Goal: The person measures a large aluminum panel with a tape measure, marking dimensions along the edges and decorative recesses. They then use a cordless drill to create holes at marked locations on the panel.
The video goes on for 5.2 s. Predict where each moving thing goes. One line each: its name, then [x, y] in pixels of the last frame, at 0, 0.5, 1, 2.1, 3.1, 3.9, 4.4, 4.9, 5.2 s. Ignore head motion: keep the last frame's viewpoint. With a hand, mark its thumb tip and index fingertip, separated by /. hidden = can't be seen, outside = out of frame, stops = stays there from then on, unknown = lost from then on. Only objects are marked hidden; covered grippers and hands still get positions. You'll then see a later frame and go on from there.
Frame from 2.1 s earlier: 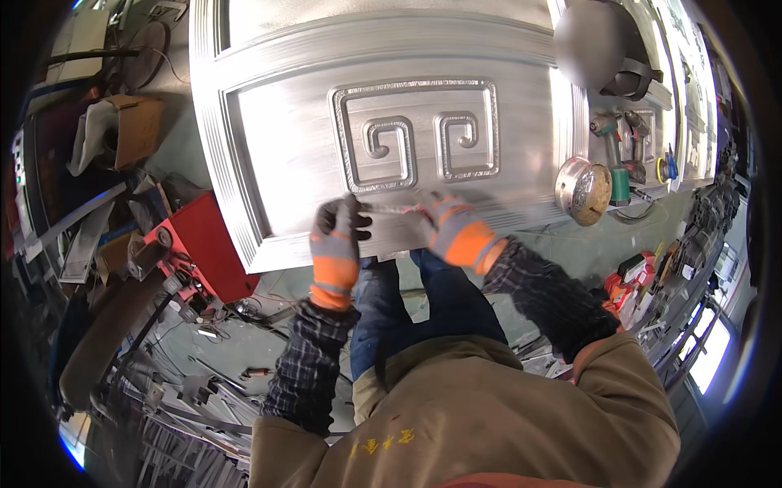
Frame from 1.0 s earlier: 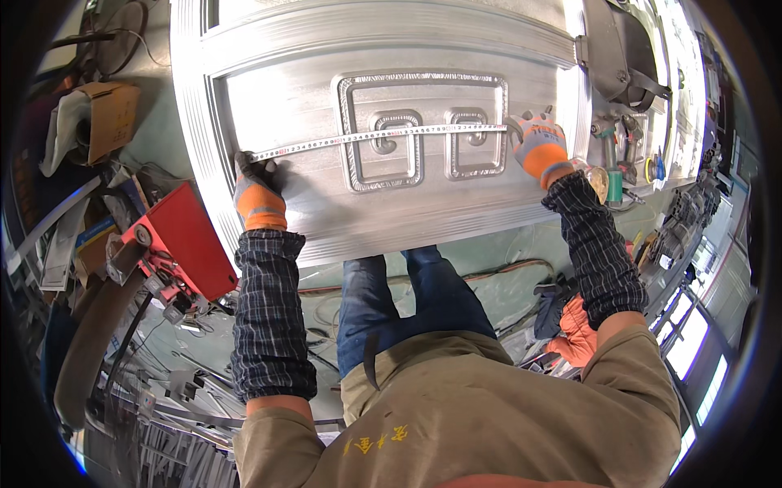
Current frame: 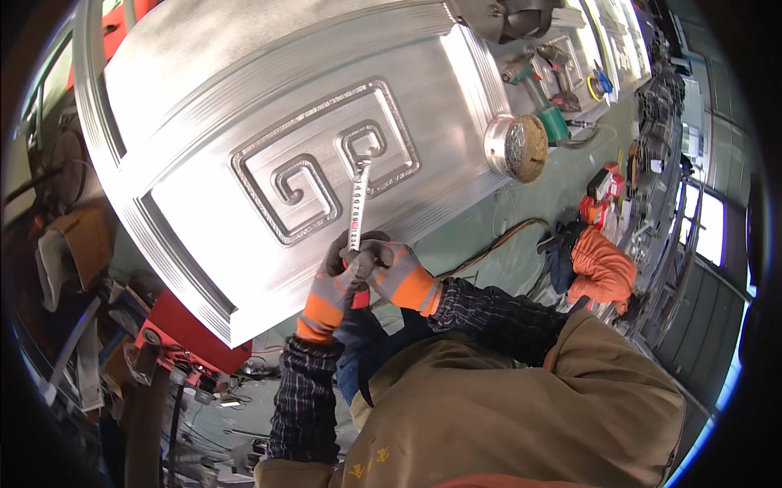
red tape measure: [358, 271] [225, 255] [217, 229] [219, 223] [221, 220] [220, 220] [208, 215] [198, 196] [200, 196]
left hand: [364, 259]/[354, 231] [231, 253]/[231, 260] [219, 233]/[218, 232] [216, 225]/[220, 228] [217, 227]/[216, 229] [215, 228]/[215, 230] [198, 222]/[198, 225] [185, 214]/[188, 206] [189, 215]/[192, 209]
right hand: [362, 262]/[354, 255] [424, 119]/[416, 121] [421, 116]/[413, 120] [414, 117]/[412, 124] [417, 120]/[414, 120] [417, 119]/[412, 124] [410, 109]/[405, 116] [397, 88]/[392, 95] [395, 90]/[388, 96]

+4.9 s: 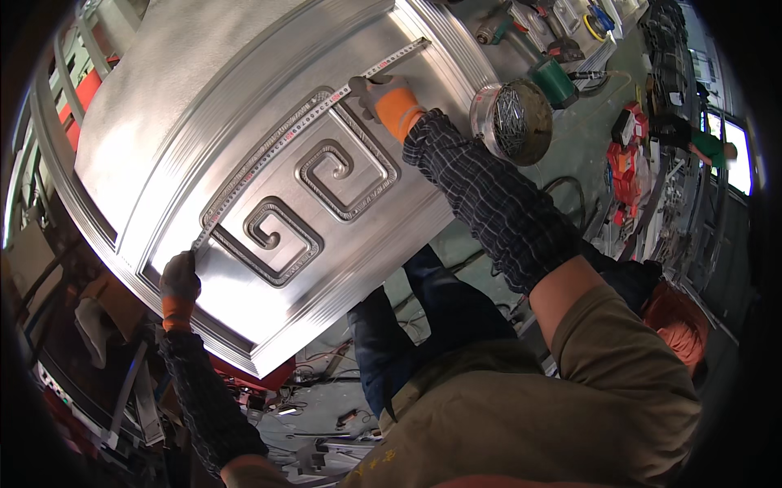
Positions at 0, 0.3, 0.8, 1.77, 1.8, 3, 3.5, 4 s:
red tape measure: [188, 257] [193, 254] [262, 307] [341, 131] [337, 132] [329, 127] stops
left hand: [189, 268]/[190, 260] [194, 267]/[195, 261] [277, 299]/[283, 294] [191, 254]/[202, 254] [190, 255]/[200, 256] [234, 251]/[231, 254] [259, 240]/[237, 246] [258, 239]/[237, 244]
right hand: [359, 84]/[358, 92] [362, 84]/[359, 91] [278, 216]/[285, 210] [341, 119]/[348, 106] [332, 121]/[340, 104] [328, 131]/[325, 106] stops

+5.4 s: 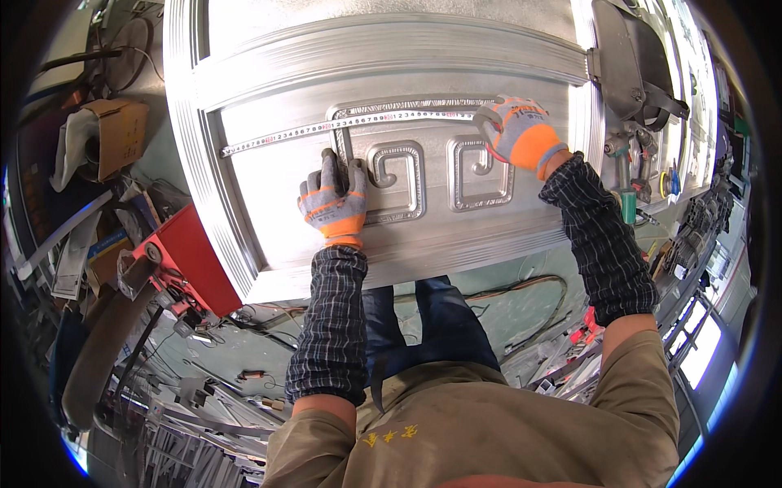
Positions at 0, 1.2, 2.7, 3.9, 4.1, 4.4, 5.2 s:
red tape measure: [486, 128] [487, 130] [423, 252] [334, 178] [343, 163] [348, 157] [326, 158]
left hand: [355, 166]/[328, 153] [355, 166]/[330, 153] [423, 228]/[431, 219] [309, 186]/[319, 181] [313, 171]/[331, 164] [314, 166]/[326, 160] [325, 166]/[331, 155]
right hand: [490, 131]/[492, 116] [490, 134]/[491, 119] [415, 258]/[412, 238] [539, 147]/[530, 146] [541, 146]/[532, 145] [544, 142]/[535, 150] [492, 182]/[499, 170]

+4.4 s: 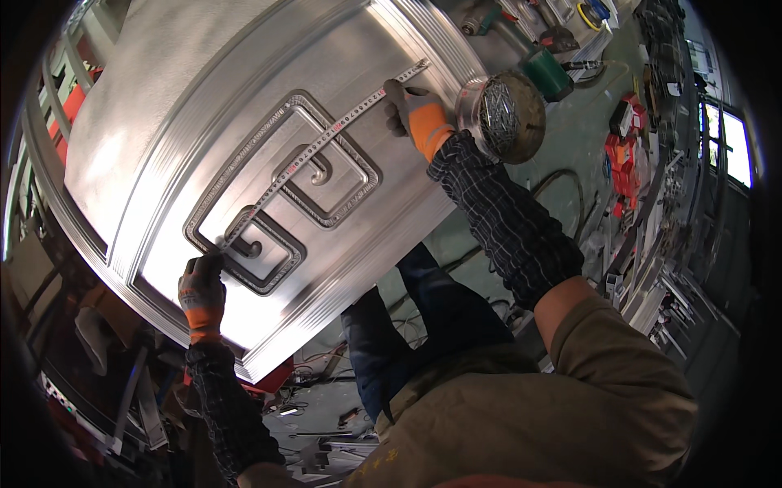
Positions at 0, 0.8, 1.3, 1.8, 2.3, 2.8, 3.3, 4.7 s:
red tape measure: [213, 259] [216, 258] [217, 257] [240, 320] [379, 266] [395, 155] [371, 136] [350, 144]
left hand: [213, 269]/[218, 259] [220, 264]/[219, 252] [222, 266]/[219, 254] [242, 310]/[251, 308] [310, 266]/[310, 250] [202, 283]/[222, 283] [208, 282]/[222, 277] [209, 280]/[220, 280]
right hand: [388, 85]/[388, 98] [371, 162]/[374, 144] [363, 162]/[362, 146] [352, 191]/[356, 151] [372, 250]/[352, 241] [402, 138]/[402, 133] [383, 125]/[381, 117] [368, 130]/[349, 120]

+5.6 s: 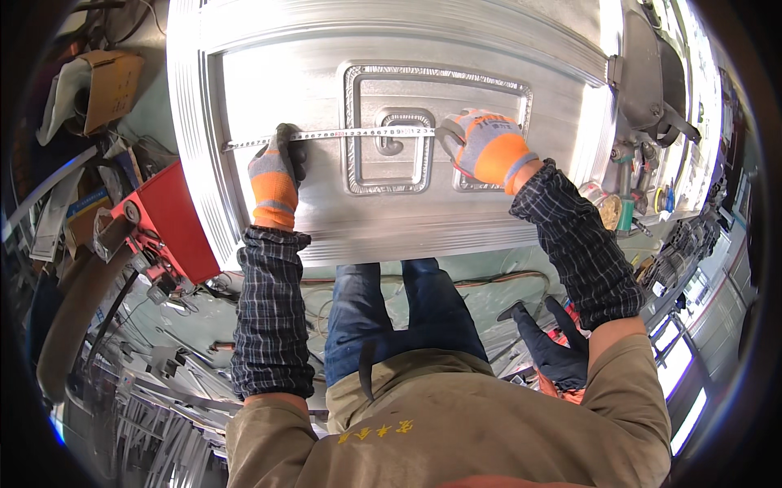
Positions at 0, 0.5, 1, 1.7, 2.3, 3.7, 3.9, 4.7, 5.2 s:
red tape measure: [451, 142] [450, 142] [451, 141] [450, 140] [449, 140] [435, 247] [412, 246] [295, 155] [282, 136]
left hand: [285, 127]/[296, 140] [296, 133]/[301, 150] [350, 155]/[331, 151] [347, 154]/[335, 146] [346, 154]/[337, 147] [421, 238]/[418, 212] [409, 232]/[414, 220] [289, 156]/[290, 151] [298, 138]/[298, 138]
right hand: [457, 144]/[454, 127] [449, 139]/[456, 130] [452, 140]/[456, 128] [449, 136]/[458, 127] [449, 138]/[456, 124] [434, 234]/[426, 218] [414, 248]/[412, 224] [508, 146]/[502, 147] [521, 154]/[524, 149]

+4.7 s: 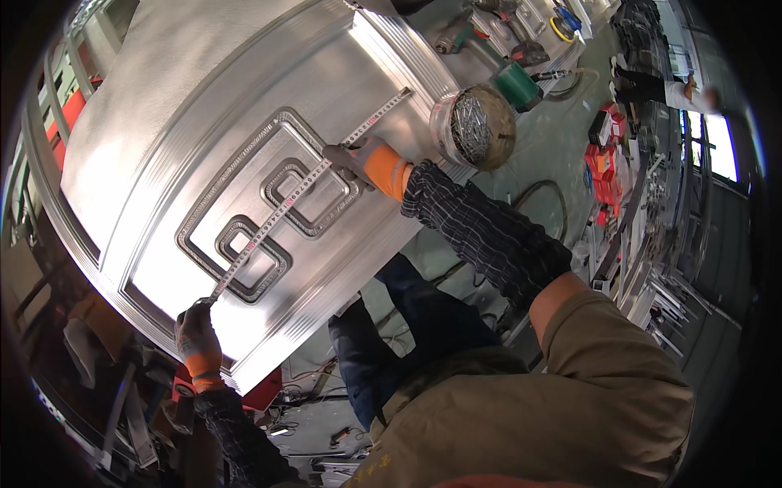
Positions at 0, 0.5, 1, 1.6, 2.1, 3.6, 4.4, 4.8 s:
red tape measure: [203, 310] [199, 297] [200, 291] [201, 288] [190, 316] [209, 331] stops
left hand: [204, 311]/[205, 306] [200, 296]/[204, 294] [203, 291]/[204, 287] [203, 290]/[203, 287] [189, 309]/[190, 304] [221, 318]/[191, 324] [257, 327]/[245, 322] [259, 324]/[245, 319]
right hand: [338, 156]/[338, 160] [371, 139]/[374, 130] [348, 175]/[353, 161] [347, 178]/[358, 162] [347, 177]/[354, 162] [358, 164]/[352, 150] [387, 178]/[383, 155] [390, 179]/[388, 151]

